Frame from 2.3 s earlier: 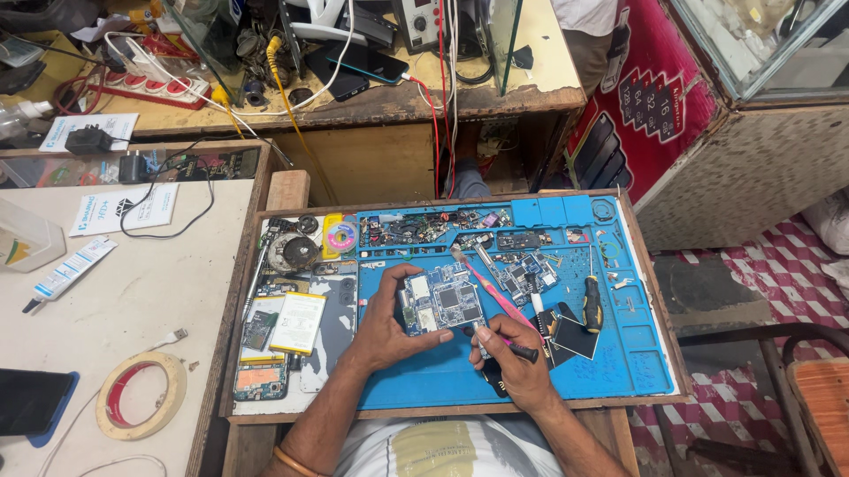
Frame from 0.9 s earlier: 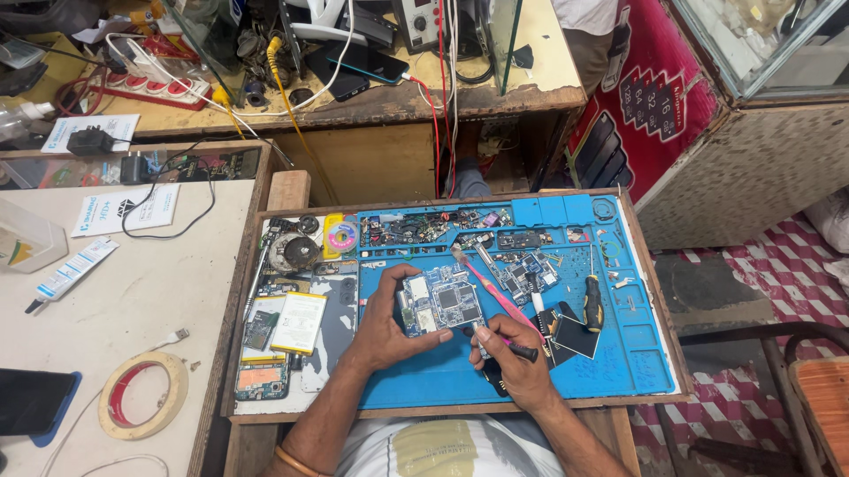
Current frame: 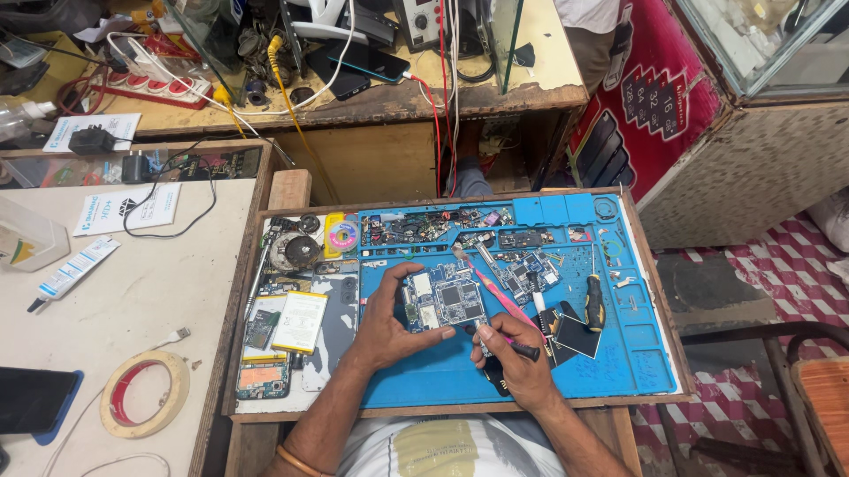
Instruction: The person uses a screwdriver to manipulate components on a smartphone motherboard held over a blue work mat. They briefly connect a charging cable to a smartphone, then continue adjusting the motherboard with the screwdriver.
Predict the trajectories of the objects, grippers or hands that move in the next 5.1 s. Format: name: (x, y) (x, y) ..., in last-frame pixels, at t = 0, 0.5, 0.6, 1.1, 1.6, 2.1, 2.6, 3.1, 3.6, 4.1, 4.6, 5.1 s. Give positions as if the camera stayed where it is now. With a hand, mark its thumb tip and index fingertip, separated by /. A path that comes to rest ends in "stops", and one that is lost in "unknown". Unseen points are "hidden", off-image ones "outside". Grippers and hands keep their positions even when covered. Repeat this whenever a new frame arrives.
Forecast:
left hand: (450, 336)/(420, 268) (451, 336)/(419, 268) (452, 336)/(418, 268) (449, 336)/(418, 268) (449, 336)/(418, 259) (448, 334)/(415, 262) (447, 333)/(411, 260) (447, 335)/(415, 264) (447, 336)/(406, 258) (450, 342)/(412, 270) (444, 338)/(416, 274) (452, 332)/(420, 270)

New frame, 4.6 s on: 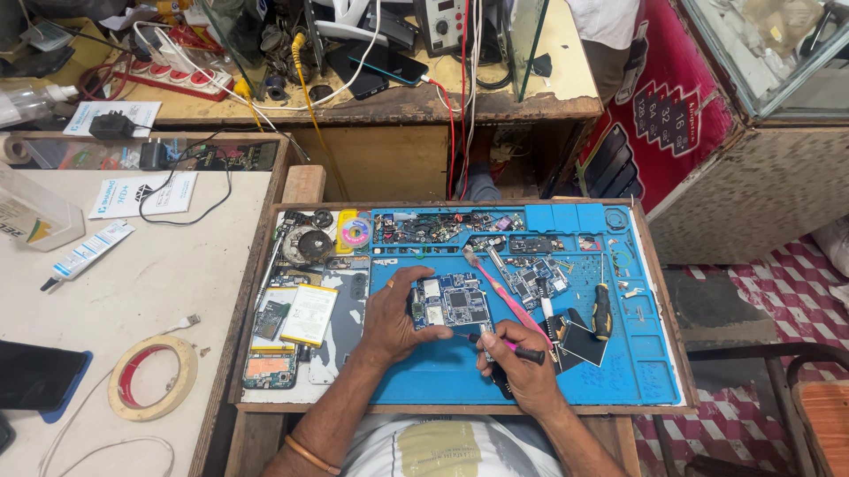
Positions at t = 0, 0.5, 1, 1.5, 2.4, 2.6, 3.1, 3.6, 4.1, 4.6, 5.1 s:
right hand: (488, 337)/(482, 351) (493, 332)/(485, 348) (494, 332)/(486, 348) (494, 332)/(484, 348) (492, 333)/(482, 347) (491, 332)/(483, 347) (497, 331)/(486, 347) (502, 328)/(491, 345) (497, 329)/(488, 328) stops

